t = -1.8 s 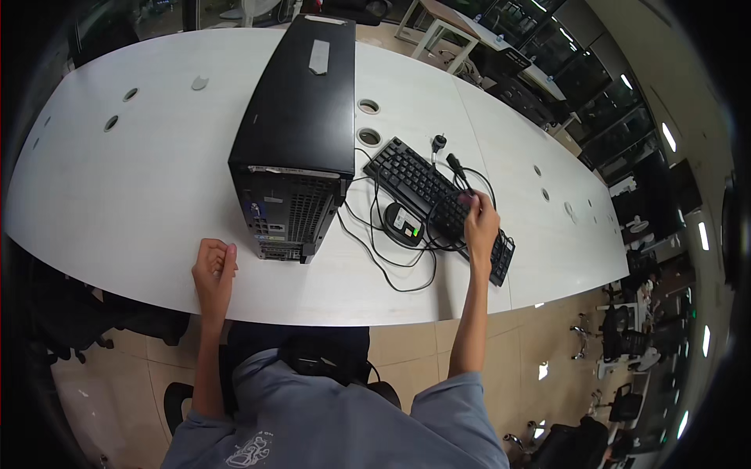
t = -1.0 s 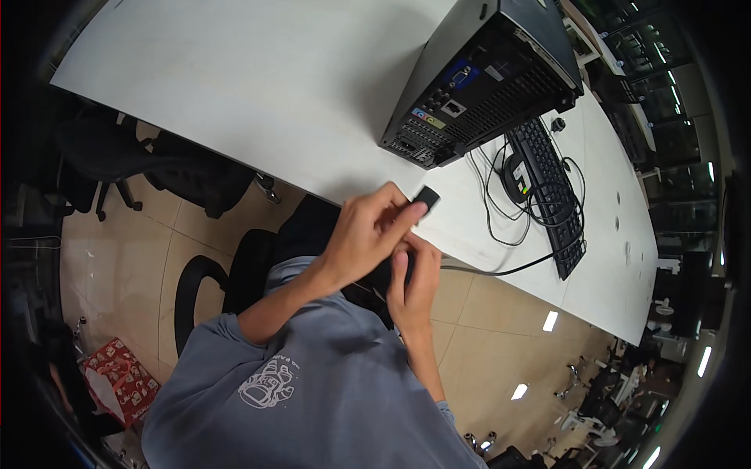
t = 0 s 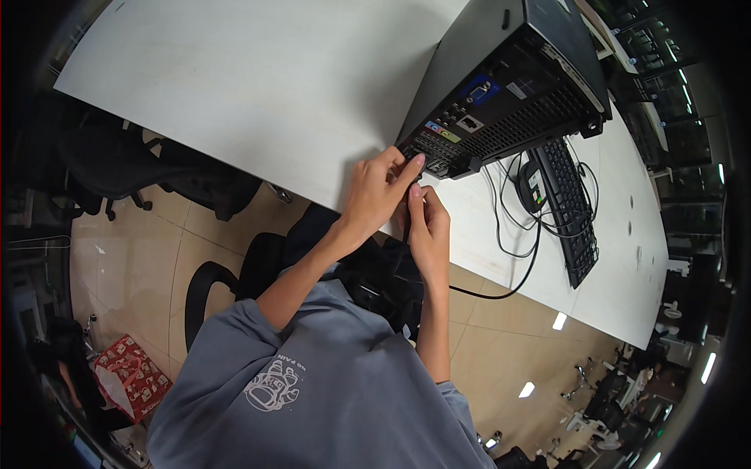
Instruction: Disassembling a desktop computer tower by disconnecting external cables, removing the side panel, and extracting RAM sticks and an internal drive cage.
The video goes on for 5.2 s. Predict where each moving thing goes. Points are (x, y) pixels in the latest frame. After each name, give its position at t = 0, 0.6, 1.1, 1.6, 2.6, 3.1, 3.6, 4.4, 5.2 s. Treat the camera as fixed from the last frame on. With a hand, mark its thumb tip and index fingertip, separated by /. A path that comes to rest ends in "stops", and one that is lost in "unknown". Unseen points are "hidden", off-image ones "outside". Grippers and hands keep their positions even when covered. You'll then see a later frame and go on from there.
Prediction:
black wired mouse: (532, 188) (532, 188) (532, 188) (532, 188) (532, 188) (532, 188) (532, 188) (551, 202) (536, 185)
thin black mouse USB cable: hidden hidden hidden hidden hidden hidden (587, 192) (483, 262) (446, 157)
left hand: (421, 160)/(406, 177) (409, 165)/(400, 199) (409, 165)/(403, 193) (390, 160)/(377, 165) (462, 237)/(456, 230) (462, 239)/(456, 235) (461, 238)/(454, 233) (483, 273)/(486, 265) (440, 178)/(425, 202)
right hand: (415, 186)/(403, 207) (417, 180)/(399, 201) (417, 174)/(400, 195) (411, 181)/(402, 191) (529, 226)/(542, 223) (595, 227)/(603, 232) (594, 188)/(579, 189) (472, 270)/(491, 257) (477, 188)/(431, 175)

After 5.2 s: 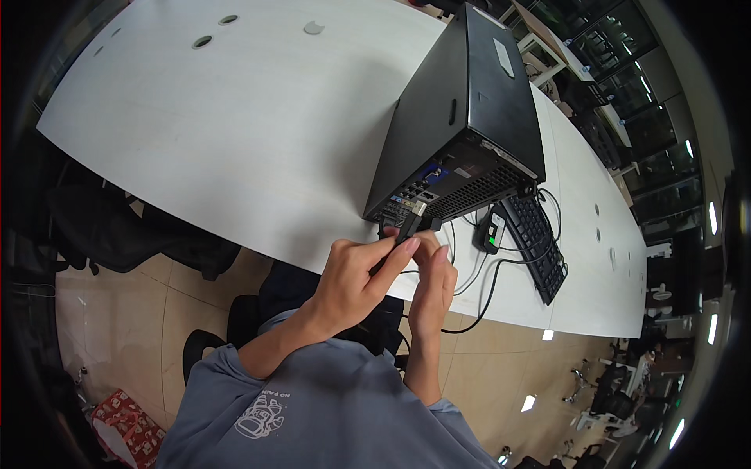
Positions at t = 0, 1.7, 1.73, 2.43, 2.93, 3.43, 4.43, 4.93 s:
thin black mouse USB cable: (408, 227) (422, 203) (420, 202) (411, 211) stops
black keyboard USB cable: (544, 196) (544, 196) (544, 196) (544, 196) (533, 189) (563, 327) (414, 207) (416, 202)
left hand: (406, 243)/(396, 261) (412, 209)/(404, 254) (408, 212)/(402, 251) (420, 353)/(412, 351) (425, 308)/(427, 303) (447, 336)/(446, 319) (414, 230)/(383, 244) (415, 219)/(383, 238)
right hand: (438, 245)/(398, 237) (425, 217)/(401, 213) (422, 221)/(400, 214) (523, 258)/(524, 256) (535, 188)/(537, 183) (535, 333)/(548, 323) (386, 279)/(387, 289) (396, 273)/(401, 285)

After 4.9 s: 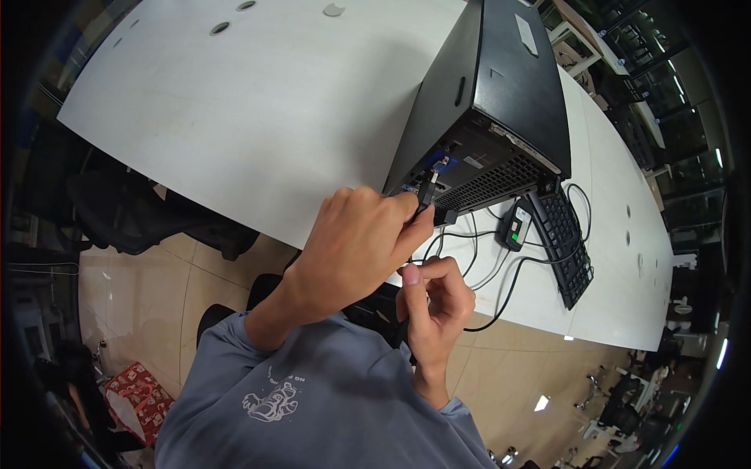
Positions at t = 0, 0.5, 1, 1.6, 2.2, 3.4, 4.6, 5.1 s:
black keyboard USB cable: (427, 192) (426, 195) (430, 240) (424, 235) (426, 191) stops
left hand: (425, 211)/(390, 229) (418, 215)/(387, 236) (408, 245)/(398, 298) (407, 259)/(400, 256) (421, 215)/(401, 232) (354, 185)/(342, 204) (347, 201)/(335, 207) (350, 202)/(337, 211)
right hand: (403, 267)/(408, 281) (405, 269)/(410, 279) (422, 250)/(405, 237) (411, 246)/(415, 230) (475, 246)/(468, 243) (495, 246)/(489, 247) (543, 212)/(547, 205) (534, 193)/(544, 186)

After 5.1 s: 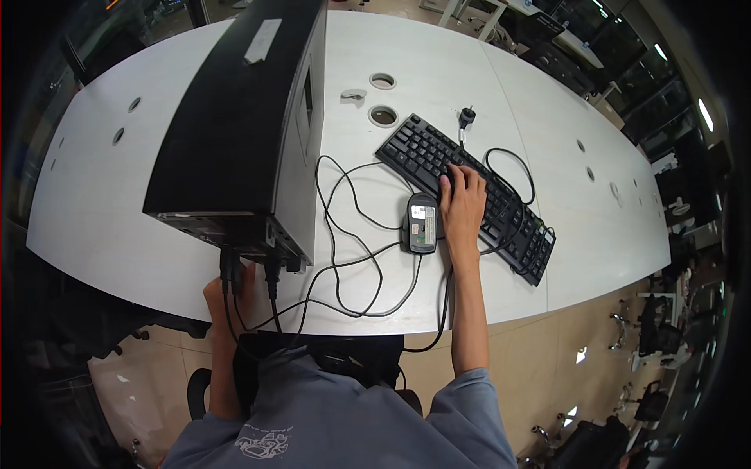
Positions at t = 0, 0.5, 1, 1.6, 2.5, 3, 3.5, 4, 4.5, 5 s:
black keyboard USB cable: (225, 267) (225, 267) (225, 267) (225, 267) (225, 267) (225, 267) (224, 265) (232, 264) (245, 246) (266, 354)
left hand: (249, 266)/(242, 277) (255, 267)/(249, 259) (243, 250)/(242, 265) (235, 255)/(248, 284) (218, 273)/(239, 292) (207, 258)/(229, 280) (234, 260)/(219, 293) (247, 258)/(233, 277) (257, 250)/(243, 265) (280, 354)/(263, 367)
right hand: (443, 178)/(453, 166) (464, 188)/(464, 181) (448, 198)/(437, 189) (447, 199)/(436, 190) (442, 200)/(431, 192) (441, 202)/(429, 193) (442, 203)/(431, 194) (445, 201)/(434, 191) (447, 195)/(440, 188) (450, 202)/(444, 194)

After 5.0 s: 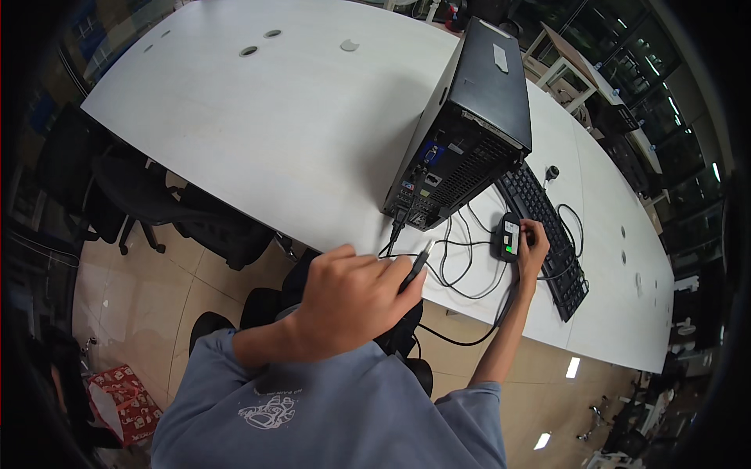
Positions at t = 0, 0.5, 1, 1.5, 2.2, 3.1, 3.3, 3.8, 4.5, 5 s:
thin black mouse USB cable: (405, 202) (405, 202) (409, 189) (408, 194) (528, 271) hidden hidden hidden hidden hidden
black keyboard USB cable: (418, 264) (449, 301) (615, 237) hidden hidden hidden hidden hidden hidden hidden
left hand: (417, 274)/(392, 282) (436, 306)/(430, 299) (411, 192)/(398, 210) (407, 189)/(405, 222) (414, 277)/(406, 282) (401, 233)/(393, 253) (404, 243)/(396, 245) (402, 244)/(392, 251) (403, 252)/(392, 248) (398, 252)/(386, 255)
right hand: (524, 231)/(523, 223) (403, 317)/(407, 311) (586, 230)/(589, 220) (550, 226)/(559, 220) (537, 275)/(508, 266) (525, 201)/(534, 192) (486, 206)/(506, 203) (460, 191)/(489, 192) (427, 249)/(453, 245) (406, 226)/(378, 239)

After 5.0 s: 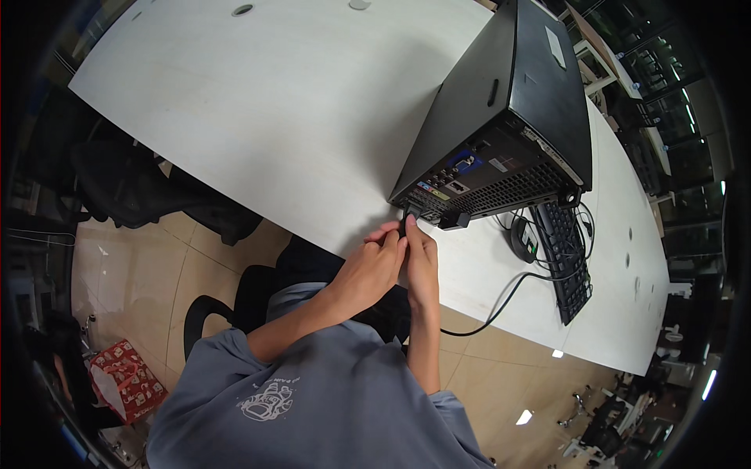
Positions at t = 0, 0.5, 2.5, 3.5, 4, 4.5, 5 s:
black desktop computer tower: (505, 124) (505, 124) (505, 124) (521, 99) (521, 106) (523, 125) (542, 115)
thick black power cord: (405, 224) (410, 225) (618, 220) (597, 232) stops
left hand: (403, 246)/(389, 246) (402, 256)/(388, 254) (366, 218)/(363, 225) (490, 197)/(449, 125) (493, 197)/(463, 120) (474, 197)/(458, 90) (515, 171)/(459, 68)
right hand: (414, 219)/(381, 229) (413, 224)/(385, 243) (616, 215)/(612, 219) (547, 51)/(518, 39) (551, 58)/(523, 52) (586, 103)/(566, 96) (607, 95)/(568, 67)

